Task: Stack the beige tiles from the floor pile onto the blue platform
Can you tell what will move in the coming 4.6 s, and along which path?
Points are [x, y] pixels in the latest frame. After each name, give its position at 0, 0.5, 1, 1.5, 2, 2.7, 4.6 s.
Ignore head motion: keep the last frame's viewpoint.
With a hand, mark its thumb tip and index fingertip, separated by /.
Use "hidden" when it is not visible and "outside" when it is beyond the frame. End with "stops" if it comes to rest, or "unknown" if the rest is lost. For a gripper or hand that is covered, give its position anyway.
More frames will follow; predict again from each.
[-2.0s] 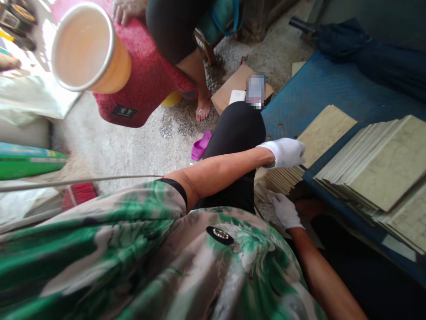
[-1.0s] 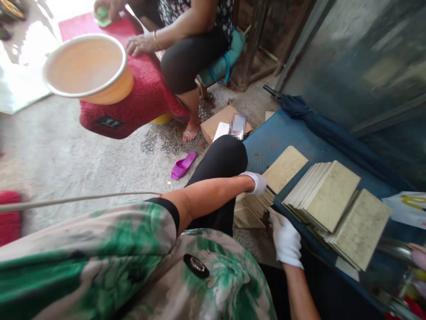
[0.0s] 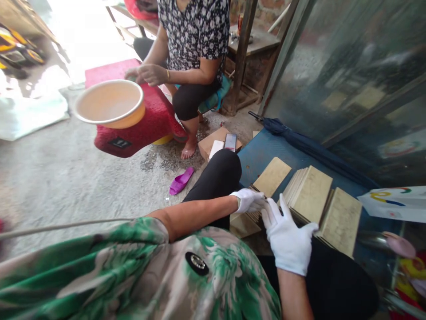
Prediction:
left hand: [265, 195]/[267, 202] [308, 251]/[285, 244] [321, 269]/[312, 257] [328, 283]/[316, 241] [314, 258]/[308, 246] unknown
right hand: [313, 218]/[280, 197] [373, 229]/[314, 187] [391, 236]/[328, 187] [412, 235]/[344, 183] [391, 232]/[332, 187] [368, 226]/[309, 186] [352, 231]/[319, 207]

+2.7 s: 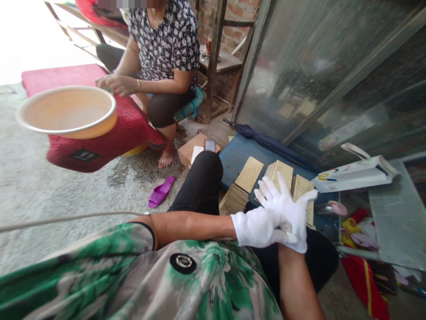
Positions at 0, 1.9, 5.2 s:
right hand: [315, 191]/[278, 173] [309, 201]/[287, 190] [260, 174]/[254, 178]

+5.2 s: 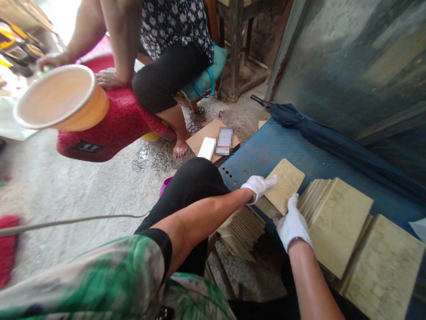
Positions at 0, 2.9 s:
beige rectangular tile: [284, 185] [244, 270]
left hand: [278, 181]/[269, 189] [258, 239]/[253, 229]
right hand: [295, 194]/[284, 193] [253, 270]/[258, 272]

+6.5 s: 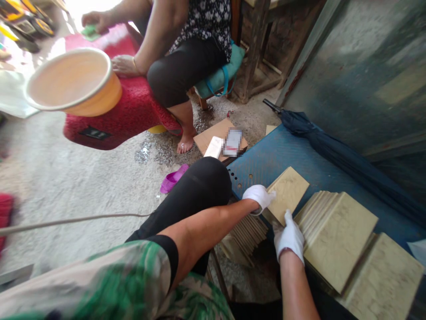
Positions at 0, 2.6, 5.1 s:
beige rectangular tile: [287, 194] [234, 280] hidden
left hand: [277, 194]/[267, 198] [250, 246]/[249, 240] unknown
right hand: [289, 213]/[280, 212] [244, 259]/[245, 256] [275, 219]/[271, 223]

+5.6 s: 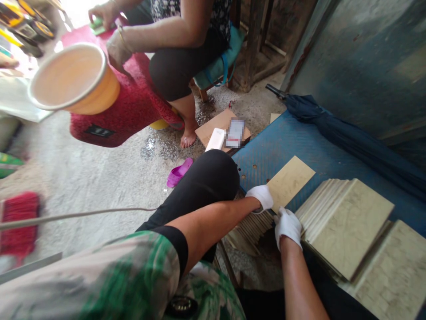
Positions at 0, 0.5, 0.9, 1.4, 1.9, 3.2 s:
beige rectangular tile: [288, 183] [288, 183] [290, 183] [298, 183] [303, 186] [258, 280]

